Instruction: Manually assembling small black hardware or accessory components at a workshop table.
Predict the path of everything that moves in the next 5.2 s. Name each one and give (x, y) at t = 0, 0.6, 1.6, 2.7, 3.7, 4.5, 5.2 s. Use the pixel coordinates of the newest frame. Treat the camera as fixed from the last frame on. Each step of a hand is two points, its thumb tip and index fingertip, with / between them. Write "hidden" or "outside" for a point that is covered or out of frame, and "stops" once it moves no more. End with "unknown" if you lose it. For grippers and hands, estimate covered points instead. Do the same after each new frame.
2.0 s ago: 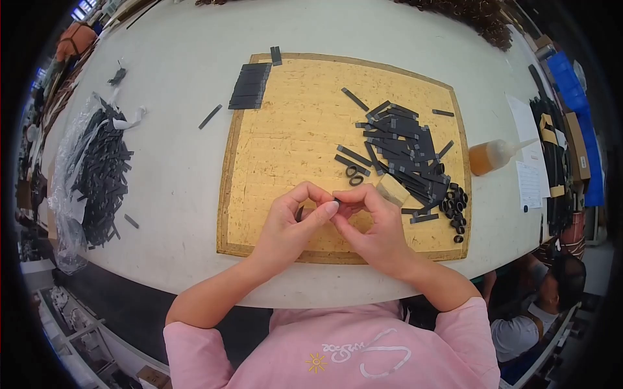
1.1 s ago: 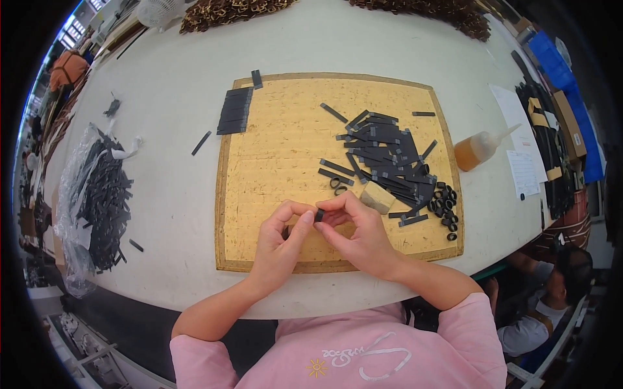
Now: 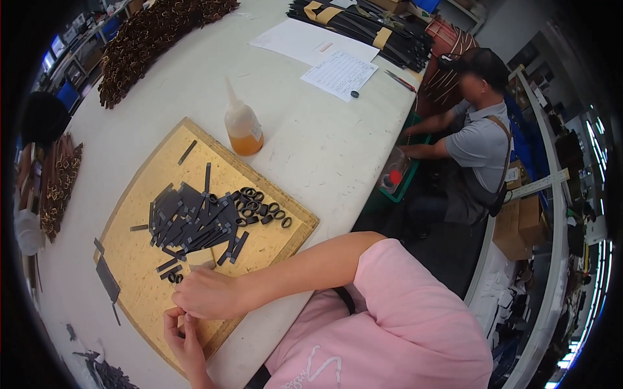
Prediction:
small black loop: hidden hidden (198, 304) (181, 306) (199, 307) stops
flexible black strip: (181, 332) hidden (199, 323) (178, 334) (191, 325) stops
left hand: (187, 312)/(187, 312) (187, 314)/(187, 313) (201, 309)/(198, 306) (182, 315)/(181, 308) (199, 311)/(201, 309) stops
right hand: (192, 308)/(194, 300) (191, 312)/(192, 301) (197, 302)/(196, 296) (193, 312)/(173, 302) (198, 306)/(201, 300) stops

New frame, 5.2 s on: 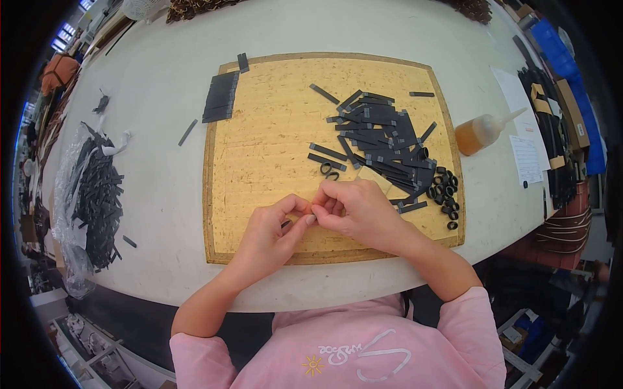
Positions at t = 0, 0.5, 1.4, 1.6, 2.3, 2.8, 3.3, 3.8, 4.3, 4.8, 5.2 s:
flexible black strip: (286, 224) (290, 225) (285, 221) (285, 222) (282, 222) (280, 219) (274, 216) (268, 220) (274, 217) stops
left hand: (313, 217)/(313, 216) (315, 218)/(315, 218) (312, 215)/(315, 212) (312, 215)/(314, 214) (312, 216)/(313, 215) (313, 219)/(311, 217) (307, 210)/(308, 209) stops
right hand: (318, 214)/(325, 211) (324, 215)/(322, 210) (327, 207)/(324, 204) (324, 210)/(321, 205) (324, 218)/(324, 210) (319, 215)/(325, 211) (315, 205)/(321, 198) (314, 217)/(318, 198) stops

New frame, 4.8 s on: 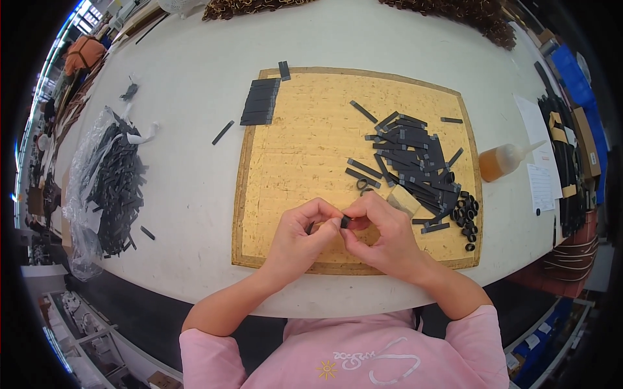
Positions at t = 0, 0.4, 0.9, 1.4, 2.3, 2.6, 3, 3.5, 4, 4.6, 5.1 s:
flexible black strip: (311, 228) (309, 227) (307, 229) (308, 226) (323, 237) (311, 244) (301, 224) (297, 213) (293, 202) (326, 210) hidden
left hand: (339, 221)/(340, 220) (340, 220)/(341, 219) (340, 221)/(339, 216) (342, 217)/(343, 217) (345, 225)/(353, 202) (333, 227)/(347, 203) (328, 214)/(332, 191) (313, 190)/(324, 179) (300, 178)/(327, 186) (303, 173)/(344, 155) (340, 220)/(351, 211)
right hand: (345, 230)/(349, 217) (346, 228)/(350, 213) (349, 225)/(351, 207) (348, 225)/(348, 208) (356, 211)/(352, 216) (343, 220)/(341, 221) (394, 193)/(396, 190) (510, 234)/(511, 206) unknown

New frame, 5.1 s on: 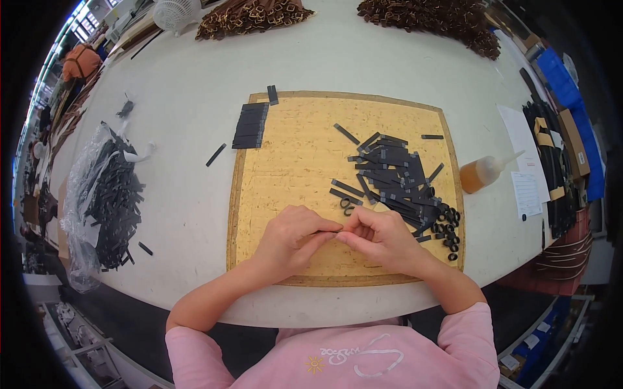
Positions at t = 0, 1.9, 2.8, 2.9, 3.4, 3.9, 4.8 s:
flexible black strip: hidden (337, 238) (329, 238) (328, 238) (326, 238) stops
left hand: (326, 237)/(336, 229) (326, 238)/(326, 238) (322, 243)/(315, 242) stops
right hand: (344, 235)/(352, 236) (347, 237)/(340, 232) (334, 246)/(335, 238) (334, 245)/(335, 240) (329, 240)/(334, 241) stops

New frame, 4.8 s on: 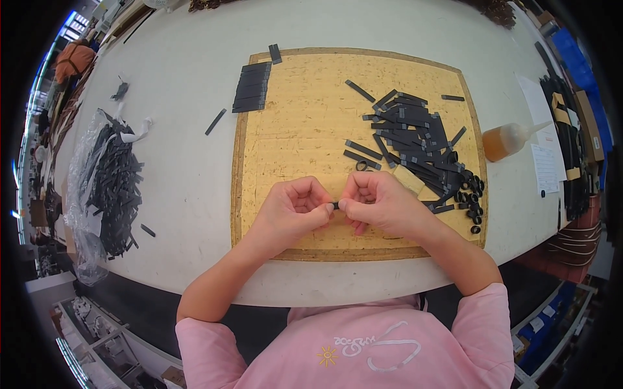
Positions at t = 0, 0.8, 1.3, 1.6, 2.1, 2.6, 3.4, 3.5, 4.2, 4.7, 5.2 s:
flexible black strip: (336, 205) (336, 206) (344, 214) (343, 216) (344, 217) (342, 219) (345, 214) (345, 217) (347, 224) (346, 225) (354, 225)
left hand: (333, 208)/(328, 208) (333, 211)/(329, 210) (336, 222)/(334, 217) (330, 222)/(333, 215) (330, 226)/(337, 214) (326, 229)/(335, 217) (330, 221)/(333, 211) (333, 222)/(336, 210) (339, 233)/(343, 218) (338, 233)/(341, 220) (339, 236)/(339, 229)
right hand: (338, 206)/(347, 209) (340, 212)/(351, 210) (351, 222)/(356, 214) (349, 224)/(351, 214) (350, 223)/(353, 213) (348, 225)/(352, 219) (344, 221)/(355, 218) (345, 225)/(354, 224) (355, 218)/(349, 230) (349, 228)/(346, 229) (350, 235)/(354, 232)

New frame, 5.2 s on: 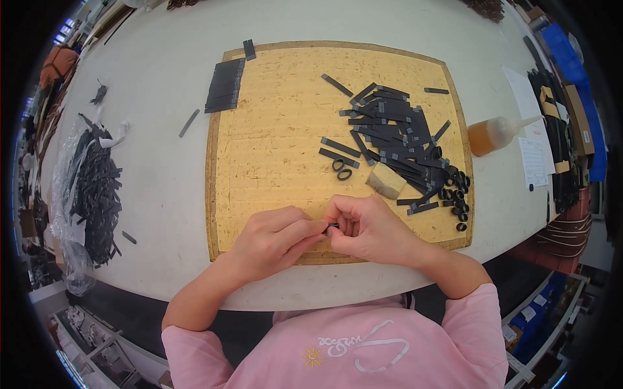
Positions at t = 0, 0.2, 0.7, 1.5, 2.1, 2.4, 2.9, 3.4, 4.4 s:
flexible black strip: (332, 227) (335, 225) (322, 219) (324, 218) (322, 214) (323, 212) (322, 211) (320, 212) (321, 195)
left hand: (317, 238)/(317, 231) (319, 235)/(319, 228) (313, 227)/(315, 217) (312, 224)/(316, 216) (315, 222)/(320, 212) (312, 218)/(315, 207) (317, 221)/(319, 209) (312, 213)/(319, 211) (310, 202)/(313, 196)
right hand: (329, 237)/(333, 233) (328, 232)/(333, 232) (325, 219)/(325, 223) (326, 218)/(331, 220) (322, 216)/(330, 215) (331, 212)/(329, 204) (330, 211)/(325, 203) (326, 214)/(323, 204) (322, 205)/(327, 202)

